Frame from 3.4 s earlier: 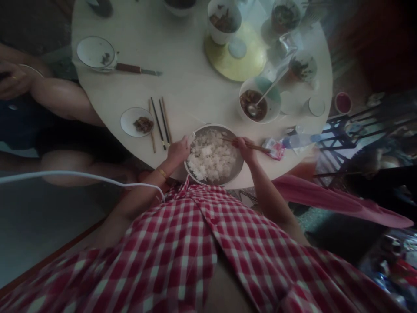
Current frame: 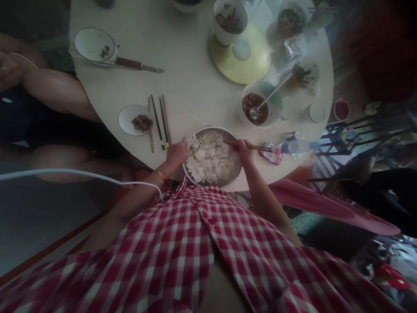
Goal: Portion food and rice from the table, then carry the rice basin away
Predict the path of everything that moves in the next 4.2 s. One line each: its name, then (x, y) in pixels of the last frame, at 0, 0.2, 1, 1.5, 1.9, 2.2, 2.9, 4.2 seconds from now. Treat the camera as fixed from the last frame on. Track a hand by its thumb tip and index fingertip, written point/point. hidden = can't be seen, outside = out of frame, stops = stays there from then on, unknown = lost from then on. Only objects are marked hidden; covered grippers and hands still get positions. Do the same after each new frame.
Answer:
pair of brown wooden chopsticks: (248, 146) (244, 145) (247, 148) (227, 155) (252, 168) (257, 170) (239, 161) (233, 174)
right hand: (239, 139)/(237, 143) (235, 138)/(233, 143) (236, 139)/(232, 142) (214, 149)/(211, 153) (242, 159)/(237, 165) (248, 158)/(244, 161) (228, 149)/(224, 156) (221, 162)/(216, 162)

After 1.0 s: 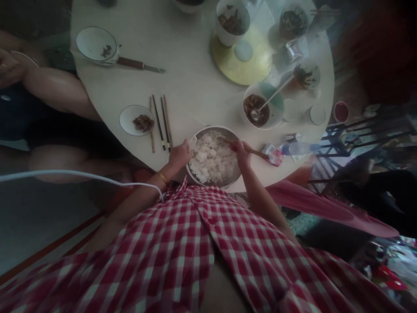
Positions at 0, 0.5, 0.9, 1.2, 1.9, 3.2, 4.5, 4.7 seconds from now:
pair of brown wooden chopsticks: (248, 150) (228, 156) (253, 170) (257, 172) (240, 162) (234, 176) (256, 167) (253, 165)
right hand: (237, 140)/(233, 144) (215, 150)/(212, 154) (244, 160)/(238, 167) (249, 160)/(244, 163) (229, 151)/(224, 157) (222, 163)/(217, 163) (241, 158)/(238, 157) (243, 155)/(240, 156)

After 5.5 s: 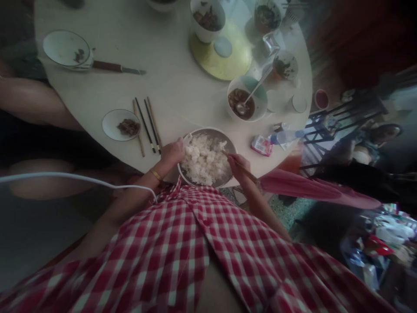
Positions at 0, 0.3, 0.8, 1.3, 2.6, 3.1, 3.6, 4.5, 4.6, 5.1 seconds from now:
pair of brown wooden chopsticks: (240, 168) (230, 156) (236, 156) (226, 143) (221, 140) hidden hidden (247, 164) (242, 160) (240, 156)
right hand: (228, 156)/(225, 157) (219, 145)/(215, 150) (221, 148)/(218, 153) (212, 139)/(214, 146) (206, 138)/(209, 146) unknown

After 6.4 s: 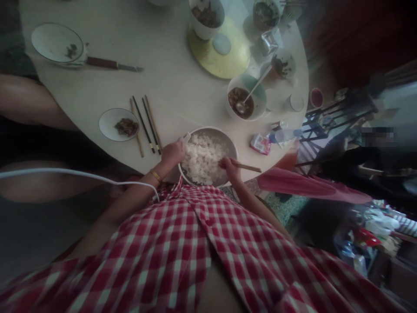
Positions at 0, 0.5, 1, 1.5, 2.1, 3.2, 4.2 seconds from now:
pair of brown wooden chopsticks: (241, 165) (247, 160) (241, 165) (239, 160) (244, 163) (224, 177) (222, 173)
right hand: (225, 156)/(222, 161) (237, 150)/(230, 153) (228, 157)/(225, 161) (225, 156)/(221, 156) (231, 164)/(228, 167) (208, 174)/(206, 178) (210, 174)/(210, 177)

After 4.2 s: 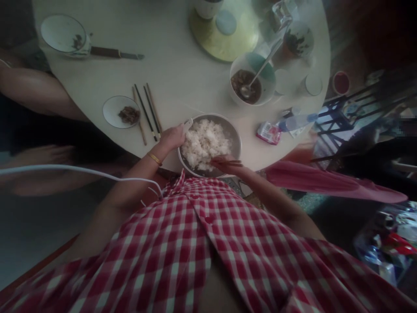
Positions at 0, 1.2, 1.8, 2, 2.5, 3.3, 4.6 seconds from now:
pair of brown wooden chopsticks: (224, 163) (229, 163) (226, 160) (215, 161) (232, 141) (210, 141) (242, 150)
right hand: (212, 163)/(212, 166) (215, 165)/(218, 169) (203, 161)/(203, 164) (199, 160)/(200, 164) (208, 143)/(208, 144) (198, 143)/(198, 146) (219, 152)/(218, 152)

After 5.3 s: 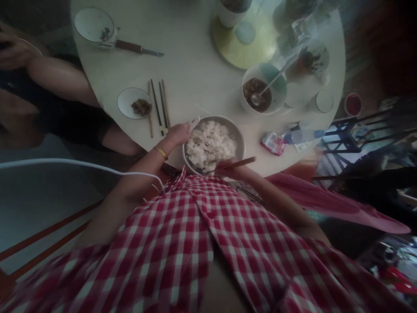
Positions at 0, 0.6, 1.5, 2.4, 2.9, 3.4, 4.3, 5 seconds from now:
pair of brown wooden chopsticks: (233, 165) (251, 153) (242, 126) (230, 133) (233, 150) (224, 137) (238, 131) (236, 137)
right hand: (219, 167)/(218, 169) (231, 159)/(232, 164) (222, 123)/(221, 128) (213, 134)/(215, 143) (212, 158)/(213, 161) (201, 143)/(201, 147) (217, 134)/(216, 139) (220, 134)/(221, 144)

